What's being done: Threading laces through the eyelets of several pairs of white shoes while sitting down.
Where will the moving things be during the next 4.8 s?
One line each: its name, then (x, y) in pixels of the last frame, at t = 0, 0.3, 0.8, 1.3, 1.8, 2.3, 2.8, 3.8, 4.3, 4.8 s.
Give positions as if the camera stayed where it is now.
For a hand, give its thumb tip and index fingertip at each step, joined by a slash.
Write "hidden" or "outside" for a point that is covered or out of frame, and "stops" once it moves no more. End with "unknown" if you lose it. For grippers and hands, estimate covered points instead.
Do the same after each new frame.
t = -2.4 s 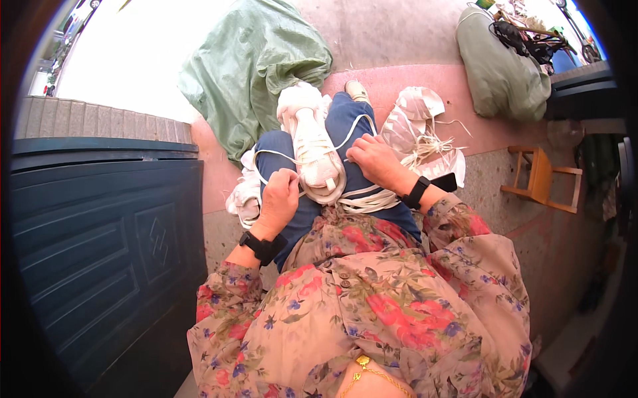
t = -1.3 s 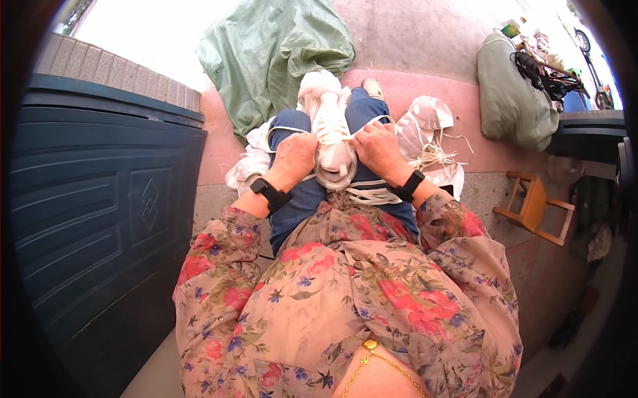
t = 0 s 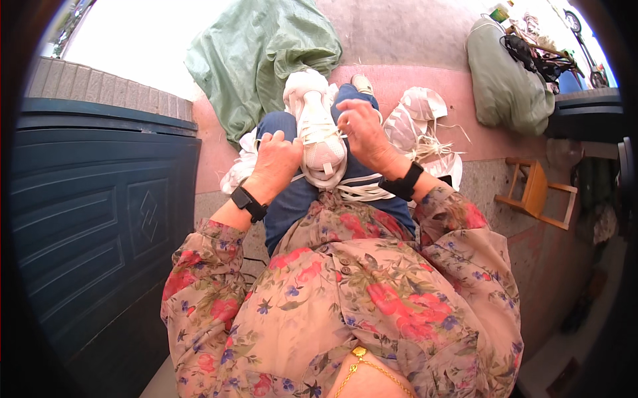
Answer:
white shoelace: (320, 133) (324, 137) (317, 137) (318, 138) (334, 133) (320, 133) stops
left hand: (291, 153)/(293, 150) (294, 149)/(292, 149) (296, 147)/(292, 152) (284, 140)/(281, 139) (321, 146)/(325, 146) (205, 102)/(217, 104) (290, 158)/(293, 157) (289, 155)/(292, 162) (305, 155)/(297, 154) (299, 164)/(299, 162)
right hand: (344, 123)/(342, 121) (440, 58)/(431, 59) (313, 155)/(316, 153) (314, 154)/(317, 155) (361, 30)/(325, 39) (383, 96)/(381, 103) (349, 144)/(350, 146) (345, 150)/(338, 143) (342, 150)/(345, 146) (346, 155)/(342, 150)

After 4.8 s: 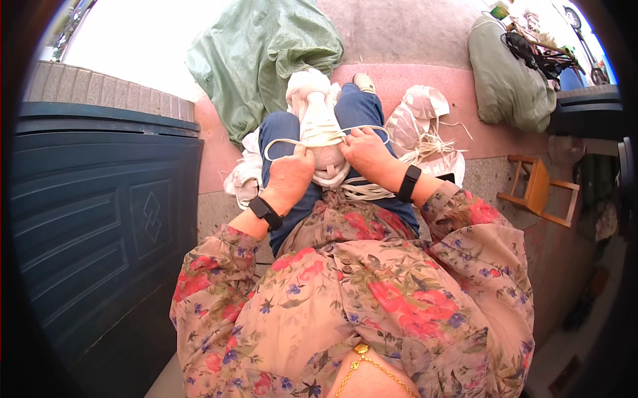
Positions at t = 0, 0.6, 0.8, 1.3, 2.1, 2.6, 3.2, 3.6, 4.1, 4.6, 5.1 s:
white and pink shoe upper: (323, 137) (324, 142) (324, 142) (333, 141) (299, 106) (214, 133) hidden hidden hidden hidden hidden
white shoelace: (323, 136) (323, 138) (323, 138) (330, 146) (310, 106) (203, 144) hidden hidden hidden hidden hidden
strung bundle of shoe uppers: (246, 171) (246, 171) (246, 171) (241, 166) (218, 10) (274, 6) (291, 99) (325, 70) outside (163, 25) (170, 75)
left hand: (303, 163)/(304, 161) (271, 110)/(271, 111) (239, 163)/(242, 170) (274, 186)/(277, 198) (152, 4)/(139, 20) unknown
right hand: (351, 154)/(347, 149) (356, 101)/(362, 81) (390, 123)/(392, 110) (324, 119)/(345, 102) (329, 84)/(324, 75) (361, 31)/(346, 24) (332, 117)/(324, 115) (357, 88)/(355, 79) outside outside outside

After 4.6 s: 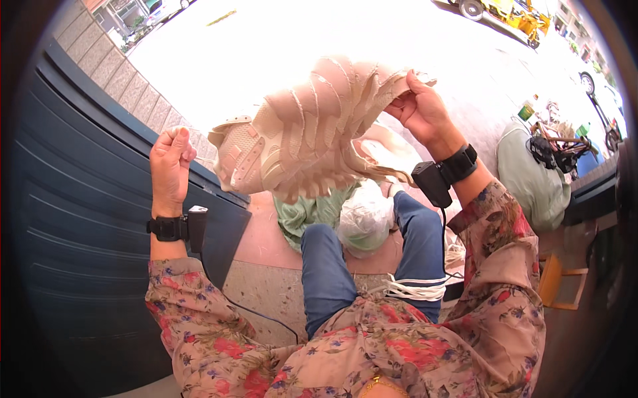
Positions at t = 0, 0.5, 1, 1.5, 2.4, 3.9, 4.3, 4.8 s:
strung bundle of shoe uppers: (314, 129) (289, 163) (295, 185) (318, 177) (322, 178) (321, 241) (328, 243) (328, 239)
white and pink shoe upper: hidden hidden hidden hidden (362, 183) (383, 230) stops
left hand: (181, 128)/(183, 135) (252, 226)/(273, 216) (308, 214)/(293, 201) (297, 179)/(294, 179) (333, 213)/(331, 201) (335, 266)/(327, 266) (355, 246)/(343, 240) (360, 241)/(356, 242)
right hand: (411, 69)/(385, 75) (348, 87)/(332, 102) (344, 176)/(334, 184) (355, 193)/(345, 203) (372, 187)/(367, 180) (396, 243)/(388, 224) (404, 247)/(392, 228) (392, 249)/(397, 234)

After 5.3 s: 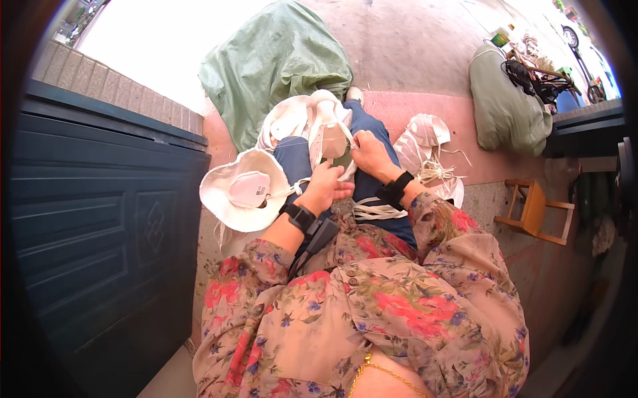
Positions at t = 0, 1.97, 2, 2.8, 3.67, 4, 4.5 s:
white shoelace: hidden hidden hidden (368, 167) (356, 166) (352, 152) (340, 133)
left hand: (340, 168)/(342, 167) (305, 115)/(302, 121) (303, 118)/(300, 122) (368, 183)/(370, 179) (327, 166)/(321, 159) (327, 171)/(322, 164) (325, 134)/(316, 124)
right hand: (355, 148)/(358, 142) (340, 116)/(338, 112) (343, 119)/(341, 115) (377, 164)/(378, 166) (356, 153)/(354, 164) (357, 149)/(351, 146) (344, 134)/(341, 134)

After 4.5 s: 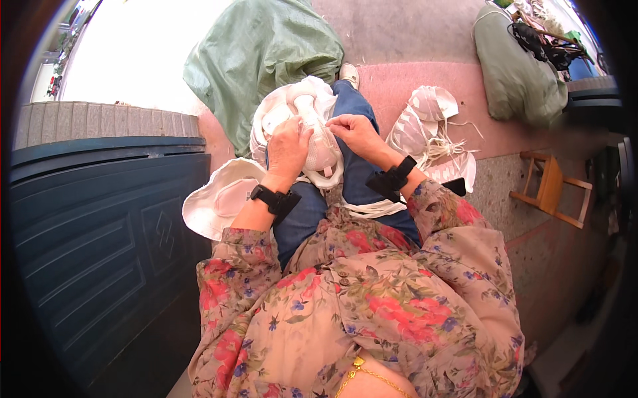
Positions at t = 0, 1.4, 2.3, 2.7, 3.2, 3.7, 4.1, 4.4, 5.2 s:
white shoelace: (327, 126) (318, 117) (314, 117) (261, 113) (298, 131) (346, 103) (334, 112) (326, 116) (318, 122)
left hand: (309, 131)/(299, 121) (315, 120)/(305, 117) (301, 126)/(300, 123) (132, 127)/(134, 129) (60, 200)/(65, 198) (309, 130)/(310, 132) (314, 120)/(319, 122) stops
right hand: (331, 128)/(328, 127) (327, 118)/(325, 115) (320, 128)/(315, 111) (326, 130)/(328, 115) (463, 99)/(454, 96) (550, 86)/(546, 76) (345, 123)/(346, 131) (333, 120)/(331, 124) (323, 120)/(325, 121)

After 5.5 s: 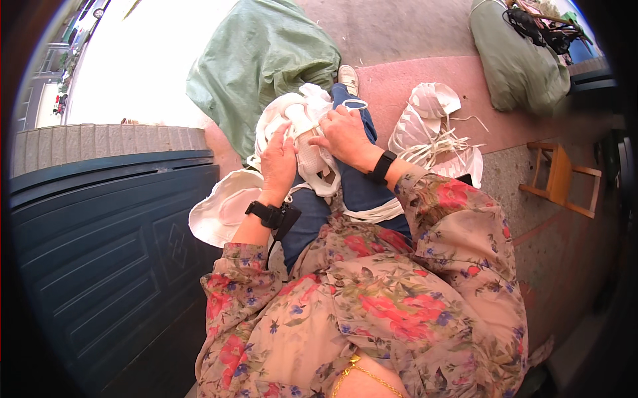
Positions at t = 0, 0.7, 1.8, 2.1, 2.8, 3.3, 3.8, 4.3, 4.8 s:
white and pink shoe upper: (314, 145) (319, 143) (314, 142) (314, 143) (306, 147) (310, 146) (310, 146) (309, 145) (303, 137)
white shoelace: (307, 129) (319, 128) (353, 134) (336, 138) (300, 128) (311, 128) (306, 132) (326, 145) (352, 140)
left hand: (292, 140)/(291, 130) (315, 143)/(309, 145) (300, 109)/(282, 108) (281, 113)/(273, 103) (293, 135)/(297, 136) (303, 131)/(300, 132) (304, 138)/(299, 129) (302, 144)/(300, 137) (348, 157)/(349, 149)
right hand: (316, 141)/(325, 128) (326, 132)/(321, 126) (616, 238)/(605, 258) (559, 160)/(547, 166) (313, 125)/(315, 121) (313, 118)/(319, 125) (307, 138)/(311, 141) (348, 170)/(355, 168) (368, 130)/(371, 146)

